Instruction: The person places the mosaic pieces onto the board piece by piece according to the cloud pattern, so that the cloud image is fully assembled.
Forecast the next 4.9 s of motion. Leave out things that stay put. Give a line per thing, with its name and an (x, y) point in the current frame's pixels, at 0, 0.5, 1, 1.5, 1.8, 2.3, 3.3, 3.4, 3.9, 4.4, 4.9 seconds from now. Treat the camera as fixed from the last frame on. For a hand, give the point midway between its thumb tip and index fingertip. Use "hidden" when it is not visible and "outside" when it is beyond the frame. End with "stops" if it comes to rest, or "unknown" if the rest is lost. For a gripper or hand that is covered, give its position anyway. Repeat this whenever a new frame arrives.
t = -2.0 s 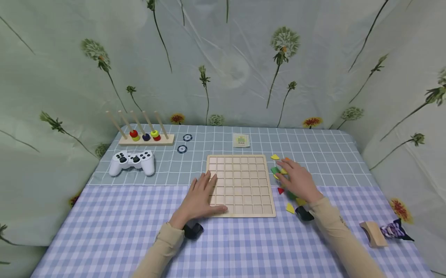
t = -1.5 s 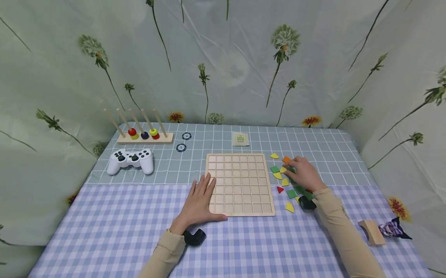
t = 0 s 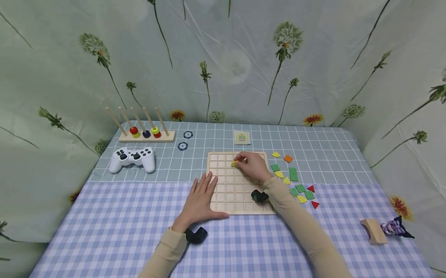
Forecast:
orange square tile: (289, 158) (289, 158) (289, 158) (289, 158) (288, 158) (287, 158) (248, 161) (245, 161) (237, 164) stops
right hand: (232, 163) (227, 163) (228, 163) (253, 159) (279, 155) (288, 160) (247, 161) (245, 161) (236, 162) (236, 163) (259, 165)

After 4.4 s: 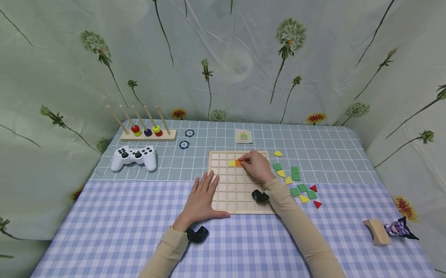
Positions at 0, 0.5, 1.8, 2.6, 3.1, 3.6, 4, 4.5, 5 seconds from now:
yellow quarter-circle tile: (289, 181) hidden (288, 180) (253, 162) (248, 163) stops
right hand: (238, 162) (261, 164) (286, 182) (251, 164) (246, 162) (249, 162) (273, 153) (278, 155) (272, 154)

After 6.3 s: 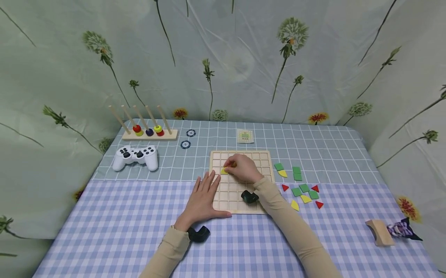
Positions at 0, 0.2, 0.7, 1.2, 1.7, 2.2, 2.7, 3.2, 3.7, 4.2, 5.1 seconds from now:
green square tile: (279, 167) (279, 167) (279, 167) (279, 167) (278, 165) (266, 162) (237, 169) (233, 170) stops
right hand: (222, 170) (223, 170) (247, 165) (279, 166) (277, 167) (264, 165) (236, 168) (231, 169) (234, 173) (273, 167) (293, 168)

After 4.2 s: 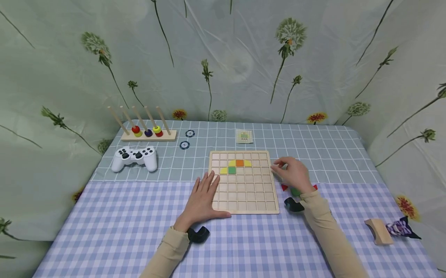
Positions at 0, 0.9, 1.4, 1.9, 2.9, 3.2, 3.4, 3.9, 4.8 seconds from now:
green square tile: (294, 168) (292, 167) (273, 163) (244, 170) stops
green square tile: (297, 176) (297, 176) (297, 176) (297, 176) (297, 176) (297, 176) (296, 176) (296, 176) (262, 170)
right hand: (272, 167) (292, 168) (271, 164) (243, 170) (243, 170) (269, 167) (286, 170) (297, 178) (262, 171)

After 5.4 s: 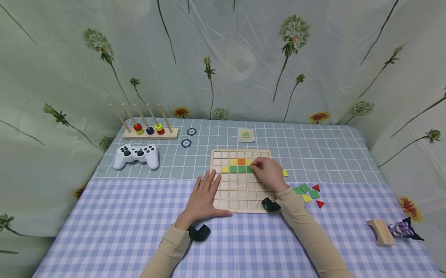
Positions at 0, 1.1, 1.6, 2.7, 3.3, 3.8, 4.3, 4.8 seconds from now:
yellow quarter-circle tile: (307, 198) (307, 198) (306, 198) (292, 182) (261, 165) (258, 169) stops
right hand: (249, 168) (303, 191) (308, 203) (288, 183) (257, 167) (255, 168) (260, 167) (284, 170)

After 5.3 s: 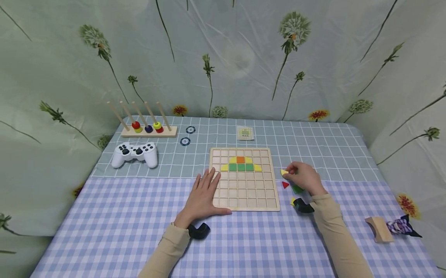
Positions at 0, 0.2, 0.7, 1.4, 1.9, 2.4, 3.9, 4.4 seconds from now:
yellow quarter-circle tile: (284, 172) (282, 174) (252, 170) (225, 173) stops
green square tile: (297, 189) (297, 189) (297, 189) (297, 189) (297, 189) (297, 189) (297, 190) (274, 181)
right hand: (285, 175) (283, 175) (250, 173) (224, 173) (223, 176) (246, 180) (297, 193) (275, 184)

